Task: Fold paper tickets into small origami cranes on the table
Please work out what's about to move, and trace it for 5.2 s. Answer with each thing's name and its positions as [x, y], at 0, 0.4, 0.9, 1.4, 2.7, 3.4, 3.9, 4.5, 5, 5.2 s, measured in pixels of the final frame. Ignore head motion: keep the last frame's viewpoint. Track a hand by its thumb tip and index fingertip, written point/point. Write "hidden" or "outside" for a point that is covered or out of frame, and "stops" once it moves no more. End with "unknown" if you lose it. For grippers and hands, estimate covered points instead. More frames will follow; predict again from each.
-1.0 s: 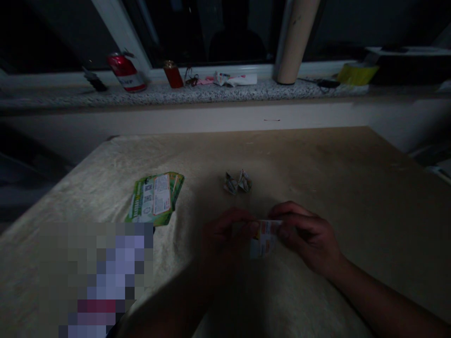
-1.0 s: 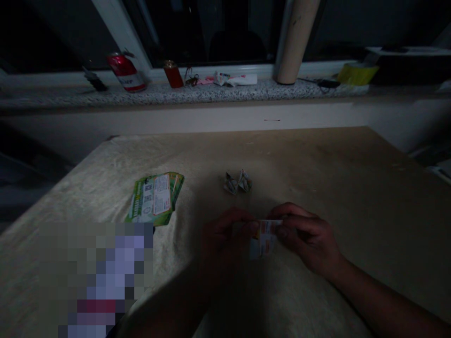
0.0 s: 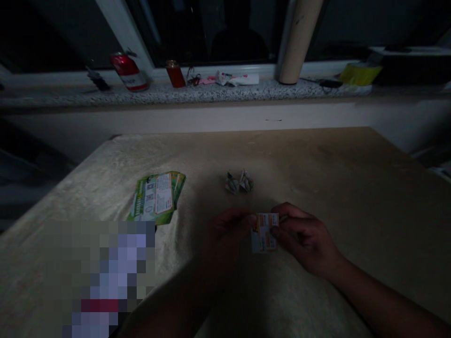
folded printed paper ticket: [264, 233] [262, 233] [256, 224] [254, 222] [272, 236] [274, 236] [276, 234] [267, 230] [262, 232] [263, 231]
left hand: [255, 216]/[251, 217] [252, 213]/[250, 215] [247, 211]/[243, 210] [243, 209]/[241, 209] [268, 238]/[270, 239] [263, 235]/[265, 236] [268, 234]/[269, 231] [261, 229]/[265, 230] [252, 219]/[255, 221] [256, 219]/[257, 219]
right hand: [272, 231]/[272, 244] [271, 232]/[276, 247] [268, 233]/[266, 240] [273, 228]/[277, 240] [277, 239]/[275, 239] [286, 233]/[283, 234] [281, 232]/[280, 234] [273, 232]/[275, 238] [274, 229]/[273, 234] [273, 230]/[273, 239]

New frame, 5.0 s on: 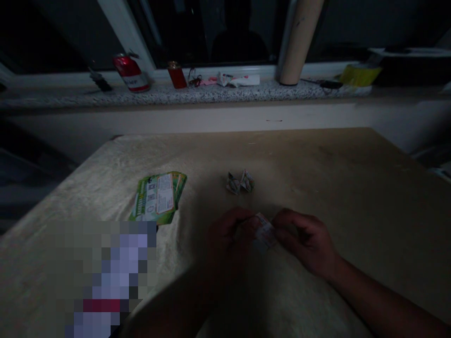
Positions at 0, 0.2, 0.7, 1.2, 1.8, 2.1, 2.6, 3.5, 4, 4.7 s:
folded printed paper ticket: [264, 232] [264, 231] [270, 224] [270, 227] [265, 228] [264, 227] [268, 234] [274, 214] [267, 217] [272, 233]
left hand: [254, 219]/[256, 221] [257, 219]/[258, 219] [252, 213]/[255, 219] [256, 219]/[259, 223] [256, 218]/[255, 219] [254, 212]/[250, 214] [259, 214]/[257, 215] [260, 218]/[261, 229] [254, 215]/[254, 230] [266, 228]/[264, 231]
right hand: [275, 229]/[274, 233] [274, 230]/[274, 239] [281, 220]/[279, 228] [280, 224]/[277, 226] [279, 228]/[276, 230] [282, 228]/[276, 230] [278, 229]/[275, 226] [284, 220]/[282, 230] [279, 226]/[276, 217] [280, 228]/[276, 228]

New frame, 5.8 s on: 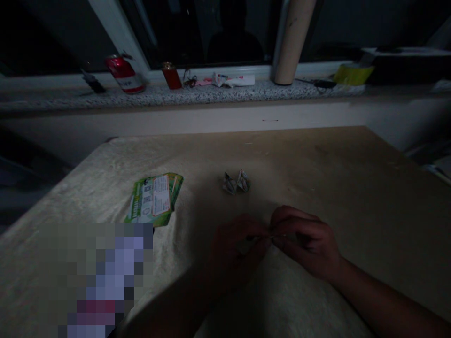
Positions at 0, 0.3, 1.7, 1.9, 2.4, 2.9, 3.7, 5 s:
folded printed paper ticket: [271, 238] [270, 240] [266, 236] [267, 236] [263, 235] [257, 230] [262, 234] [271, 232]
left hand: [269, 240]/[271, 241] [265, 236]/[263, 238] [259, 226]/[255, 228] [259, 226]/[257, 226] [254, 223]/[254, 224] [248, 218]/[247, 217] [263, 237]/[265, 233] [263, 233]/[269, 231]
right hand: [273, 240]/[272, 241] [276, 236]/[275, 237] [278, 226]/[278, 230] [279, 226]/[280, 232] [273, 227]/[275, 232] [268, 235]/[269, 238] [270, 234]/[271, 238] [272, 230]/[270, 230]

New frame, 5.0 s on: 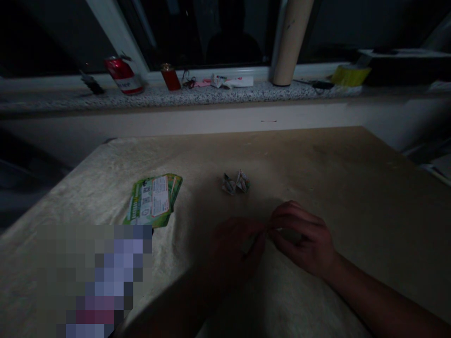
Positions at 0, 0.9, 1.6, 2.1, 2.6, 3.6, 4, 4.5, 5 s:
folded printed paper ticket: [270, 232] [265, 225] [263, 230] [274, 231] [279, 240] [258, 223] [263, 219] [264, 224] [268, 225]
left hand: [262, 234]/[267, 232] [256, 228]/[260, 227] [247, 222]/[252, 220] [259, 228]/[260, 218] [259, 231]/[261, 232] [253, 220]/[249, 228] [249, 228]/[257, 213] [251, 234]/[257, 232] [260, 243]/[264, 244]
right hand: [271, 230]/[269, 230] [274, 224]/[271, 219] [272, 225]/[272, 229] [276, 215]/[272, 217] [272, 218]/[269, 221] [262, 240]/[258, 237] [275, 225]/[267, 228] [276, 220]/[266, 225] [281, 234]/[258, 219]

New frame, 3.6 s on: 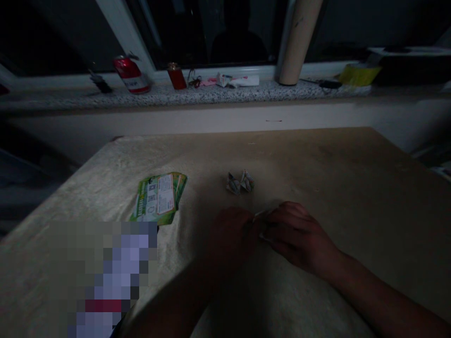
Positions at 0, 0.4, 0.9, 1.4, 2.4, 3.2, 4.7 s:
folded printed paper ticket: [263, 223] [268, 219] [268, 224] [273, 225] [271, 223] [270, 219] [272, 219]
left hand: [258, 220]/[253, 228] [254, 227]/[261, 213] [255, 234]/[262, 232] [265, 243]/[269, 244] [263, 225]/[258, 228] [265, 238]/[265, 236] [262, 222]/[258, 225]
right hand: [267, 240]/[263, 237] [280, 226]/[272, 228] [281, 220]/[270, 226] [286, 235]/[263, 219] [279, 231]/[265, 227] [275, 237]/[274, 240] [277, 227]/[268, 212]

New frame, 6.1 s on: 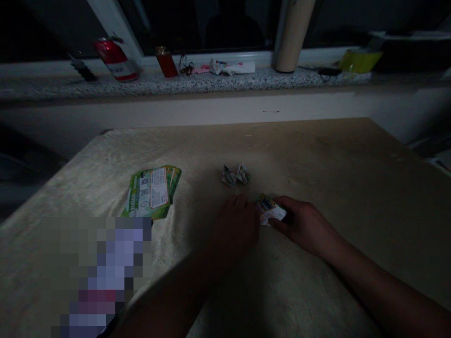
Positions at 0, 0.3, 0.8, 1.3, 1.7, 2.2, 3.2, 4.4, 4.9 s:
left hand: [257, 213]/[255, 217] [254, 215]/[252, 219] [254, 213]/[252, 216] [254, 214]/[252, 217] [253, 214]/[252, 217] [254, 215]/[252, 218] [254, 219]/[244, 222] [248, 221]/[261, 215] [248, 222]/[261, 216]
right hand: [273, 219]/[268, 212] [273, 219]/[269, 212] [273, 220]/[268, 218] [273, 220]/[272, 225] [272, 219]/[271, 225] [267, 218]/[272, 225] [263, 211]/[270, 217] [261, 220]/[267, 218] [279, 225]/[273, 218]

